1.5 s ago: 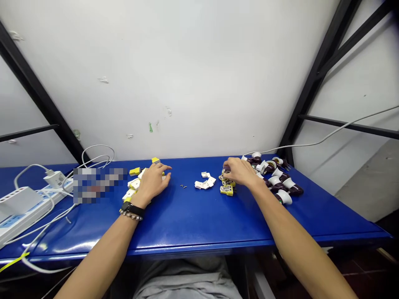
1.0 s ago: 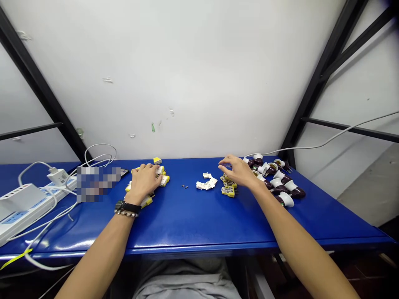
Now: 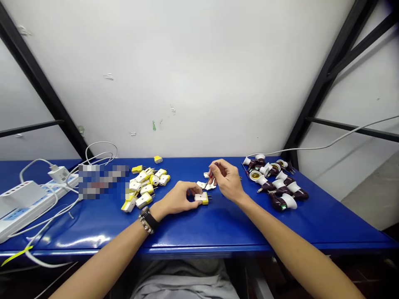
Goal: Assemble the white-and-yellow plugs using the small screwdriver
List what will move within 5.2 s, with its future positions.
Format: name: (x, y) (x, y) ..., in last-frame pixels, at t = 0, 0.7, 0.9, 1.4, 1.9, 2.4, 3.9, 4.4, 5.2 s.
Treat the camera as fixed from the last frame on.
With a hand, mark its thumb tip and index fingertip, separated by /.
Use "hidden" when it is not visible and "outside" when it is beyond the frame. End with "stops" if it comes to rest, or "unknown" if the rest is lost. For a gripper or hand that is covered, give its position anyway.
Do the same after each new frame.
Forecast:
left hand: (201, 203)/(203, 197) (201, 199)/(204, 195) (201, 190)/(203, 196) (202, 192)/(201, 197) (203, 190)/(203, 194) (204, 192)/(204, 191) (206, 193)/(205, 195) (204, 193)/(206, 197) (201, 202)/(202, 196)
right hand: (210, 164)/(210, 170) (201, 173)/(202, 178) (200, 174)/(196, 176) (199, 175)/(194, 175) (197, 176)/(195, 172) (200, 173)/(196, 174) (202, 172)/(199, 179) (200, 173)/(193, 177) (213, 161)/(209, 164)

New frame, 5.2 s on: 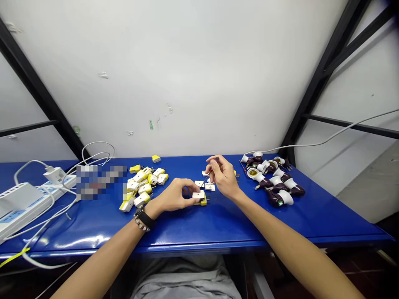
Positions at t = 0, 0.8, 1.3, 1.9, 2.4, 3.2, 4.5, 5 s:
small purple screwdriver: (208, 177) (209, 174) (204, 189) (232, 169) (227, 164) (216, 169) (204, 179) (202, 178)
white-and-yellow plug: (199, 198) (200, 199) (199, 199) (229, 174) (225, 178) hidden hidden hidden
white plug cover: hidden (183, 187) (193, 178) (201, 192) stops
white-and-yellow plug: (163, 179) hidden hidden hidden (163, 177) (194, 202) (200, 196) (200, 196)
left hand: (200, 200)/(201, 194) (184, 183)/(182, 187) (192, 175)/(190, 177) (181, 175)/(183, 170) (165, 180)/(164, 174) (194, 206)/(189, 200) (200, 188)/(203, 193) (201, 189)/(199, 193)
right hand: (211, 159)/(207, 163) (201, 172)/(201, 177) (196, 207)/(201, 195) (229, 180)/(232, 171) (220, 162)/(226, 171) (210, 161)/(212, 168) (198, 172)/(200, 176) (197, 170)/(197, 174)

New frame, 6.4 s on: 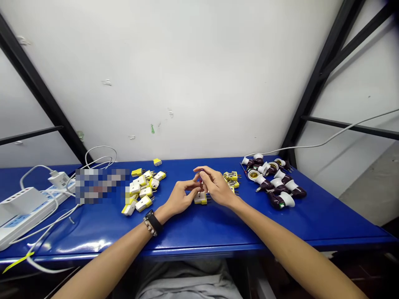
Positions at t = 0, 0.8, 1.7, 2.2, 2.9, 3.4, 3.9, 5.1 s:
small purple screwdriver: (201, 180) (202, 180) (213, 178) (204, 191) (206, 186) (206, 192) (230, 168) (231, 161)
white-and-yellow plug: (200, 198) (200, 199) (199, 199) (199, 199) (202, 200) (203, 199) (228, 174) (227, 176)
white plug cover: hidden hidden hidden hidden (200, 189) (196, 193) (191, 196) (201, 190)
left hand: (202, 188)/(204, 190) (203, 188)/(202, 192) (188, 186)/(191, 187) (183, 183)/(186, 182) (185, 186)/(188, 184) (185, 185)/(187, 185) (194, 199)/(194, 196) (178, 185)/(176, 178)
right hand: (200, 172)/(192, 173) (196, 176)/(194, 171) (214, 159)/(210, 159) (196, 205)/(195, 198) (197, 194)/(199, 191) (199, 209)/(202, 197) (224, 174)/(227, 170) (224, 153)/(220, 164)

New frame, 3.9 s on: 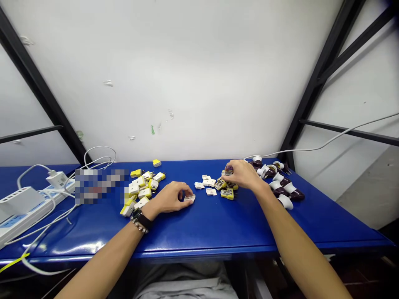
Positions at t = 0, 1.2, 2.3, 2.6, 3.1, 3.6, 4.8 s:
small purple screwdriver: (229, 169) (230, 163) (207, 180) (208, 182) (202, 184) stops
white plug cover: (190, 198) (199, 192) hidden hidden hidden hidden hidden
white-and-yellow plug: hidden (175, 185) (202, 204) stops
left hand: (193, 200)/(193, 197) (177, 187)/(175, 179) (205, 203)/(200, 195) (205, 198)/(199, 200) (202, 196)/(200, 198) (202, 207)/(202, 202) (204, 195)/(199, 198)
right hand: (223, 175)/(226, 172) (223, 155)/(219, 166) (199, 177)/(203, 188) (198, 177)/(199, 181) (198, 177)/(196, 179) (200, 176)/(195, 178) (198, 178)/(196, 177)

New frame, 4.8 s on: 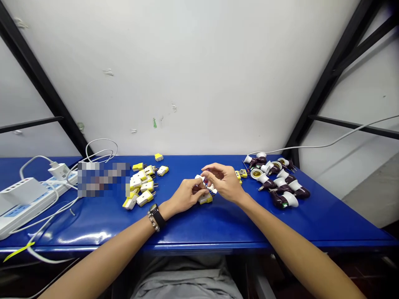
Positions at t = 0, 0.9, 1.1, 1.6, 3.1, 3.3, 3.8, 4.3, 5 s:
small purple screwdriver: (206, 181) (206, 179) (207, 179) (206, 180) (207, 181) (206, 178) (207, 178) (207, 179) (217, 174)
left hand: (208, 191)/(202, 194) (210, 190)/(210, 190) (210, 190)/(208, 191) (210, 189)/(205, 188) (207, 192)/(205, 194) (205, 192)/(208, 194) (205, 191)/(208, 191) (208, 190)/(208, 193) (207, 201)/(207, 193)
right hand: (202, 174)/(200, 173) (204, 172)/(198, 172) (202, 173)/(197, 167) (204, 171)/(201, 173) (202, 174)/(203, 173) (206, 172)/(201, 176) (208, 170)/(202, 176) (203, 175)/(198, 171) (211, 165)/(208, 170)

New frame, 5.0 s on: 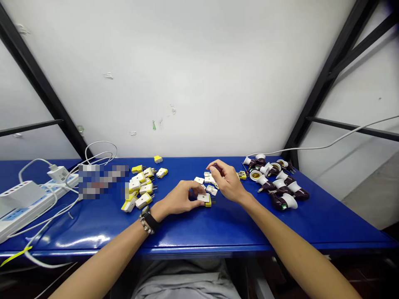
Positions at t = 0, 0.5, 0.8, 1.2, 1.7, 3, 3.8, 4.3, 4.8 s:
small purple screwdriver: (215, 176) (211, 181) (209, 186) (221, 178) (234, 169) (206, 182) (204, 181) stops
white-and-yellow plug: (204, 199) (205, 200) (204, 201) (216, 187) (230, 175) (231, 174) hidden hidden hidden
white plug cover: hidden (185, 185) (184, 184) (199, 181) (199, 180) hidden hidden hidden hidden
white-and-yellow plug: (162, 173) (162, 173) (162, 173) (162, 173) (164, 172) (201, 200) stops
left hand: (206, 203)/(206, 195) (189, 183)/(188, 188) (188, 179)/(184, 185) (199, 182)/(200, 179) (164, 175)/(162, 171) (200, 204)/(203, 197) (202, 192)/(201, 198) (202, 191)/(204, 195) (203, 190)/(205, 194)
right hand: (209, 167)/(207, 172) (203, 183)/(207, 189) (201, 202)/(205, 192) (216, 193)/(217, 184) (232, 180)/(232, 170) (201, 175)/(204, 183) (201, 174)/(200, 180) (200, 174)/(193, 177) (200, 174)/(192, 173)

